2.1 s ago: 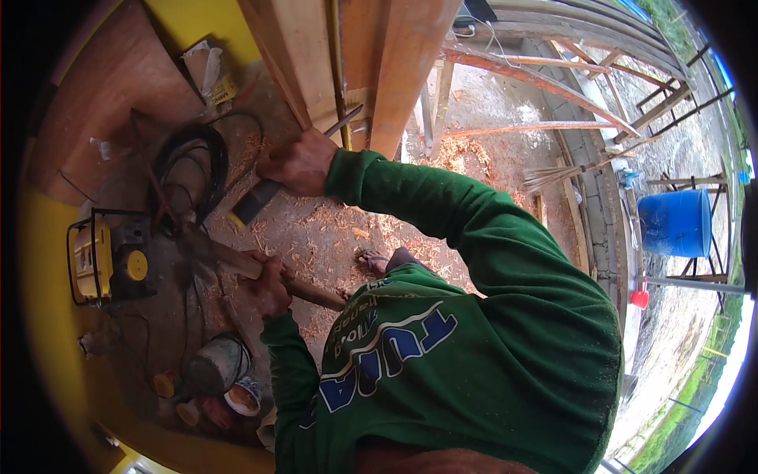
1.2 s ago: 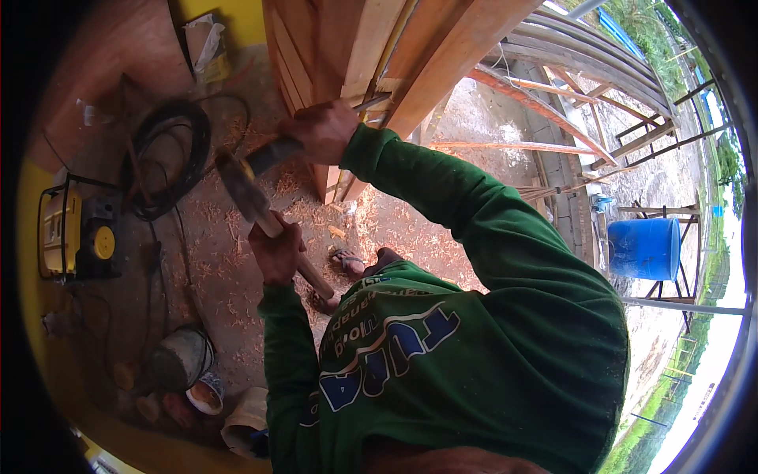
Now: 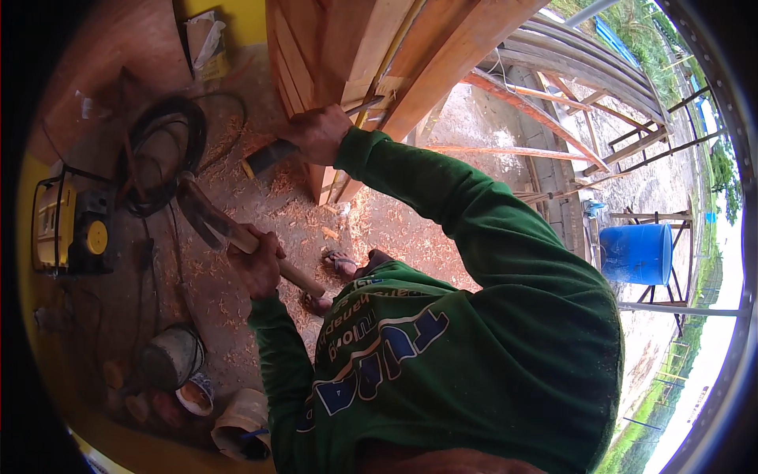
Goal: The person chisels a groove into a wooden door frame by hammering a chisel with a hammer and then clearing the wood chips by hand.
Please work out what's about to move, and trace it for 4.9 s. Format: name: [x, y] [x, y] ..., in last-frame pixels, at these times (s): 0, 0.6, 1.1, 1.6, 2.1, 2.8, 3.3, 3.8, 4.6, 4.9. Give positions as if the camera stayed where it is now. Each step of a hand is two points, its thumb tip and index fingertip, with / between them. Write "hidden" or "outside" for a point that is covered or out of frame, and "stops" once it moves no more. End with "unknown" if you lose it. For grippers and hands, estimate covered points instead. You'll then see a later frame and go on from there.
claw hammer with wooden handle: [237, 236] [275, 212] [244, 226] [268, 215] [244, 222] [271, 206] [263, 200] [268, 202] [254, 216] [249, 274]
chisel with black and yellow handle: [282, 149] [292, 142] [284, 144] [296, 141] [283, 139] [297, 132] [286, 128] [297, 126] [298, 131] [306, 178]
left hand: [273, 232]/[262, 232] [295, 223]/[287, 223] [281, 224]/[271, 224] [298, 221]/[289, 219] [275, 225]/[264, 229] [293, 216]/[284, 211] [287, 211]/[277, 210] [290, 214]/[282, 209] [286, 220]/[276, 218] [266, 279]/[258, 274]
right hand: [296, 149]/[284, 138] [306, 140]/[299, 134] [298, 140]/[290, 132] [307, 139]/[301, 131] [297, 135]/[289, 127] [306, 130]/[301, 122] [300, 124]/[296, 118] [309, 123]/[302, 116] [309, 129]/[303, 121] [322, 175]/[308, 164]

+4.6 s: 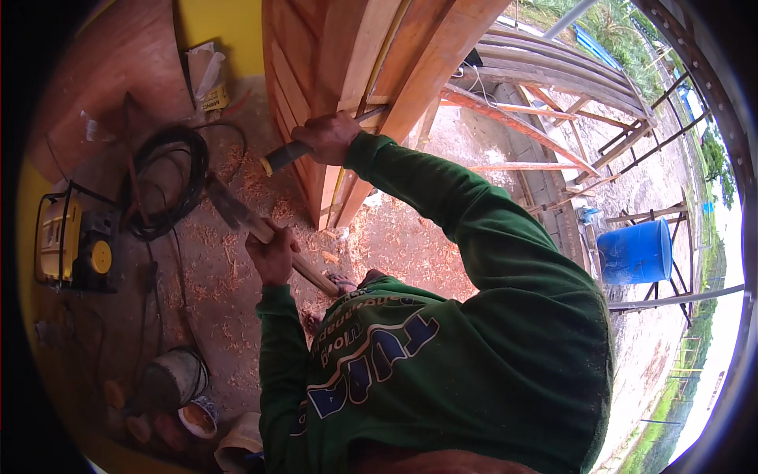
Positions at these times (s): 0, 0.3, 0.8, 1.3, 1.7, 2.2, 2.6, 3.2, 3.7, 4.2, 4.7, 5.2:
claw hammer with wooden handle: [257, 228] [252, 287] [266, 347] [266, 324] [248, 311] [157, 220] [254, 150] [251, 135] [233, 117] [220, 117] [300, 130] [262, 123]
chisel with black and yellow handle: [295, 149] [304, 191] [323, 169] [328, 171] [276, 133] [309, 92] [323, 105] [332, 96] [333, 104] [342, 99] [348, 100] [331, 98]
left hand: [286, 231]/[277, 230] [268, 293]/[260, 288] [279, 361]/[271, 359] [280, 349]/[273, 349] [268, 336]/[258, 337] [216, 229]/[197, 218] [258, 181]/[252, 168] [245, 177]/[234, 140] [263, 163]/[252, 151] [239, 170]/[239, 127] [293, 158]/[287, 126] [265, 168]/[270, 124]
right hand: [305, 148]/[300, 141] [318, 189]/[305, 178] [338, 155]/[333, 131] [339, 161]/[336, 134] [286, 141]/[290, 114] [309, 101]/[319, 82] [320, 108]/[331, 96] [326, 110]/[340, 93] [333, 112]/[343, 96] [338, 105]/[353, 93] [341, 113]/[355, 102] [330, 110]/[345, 95]

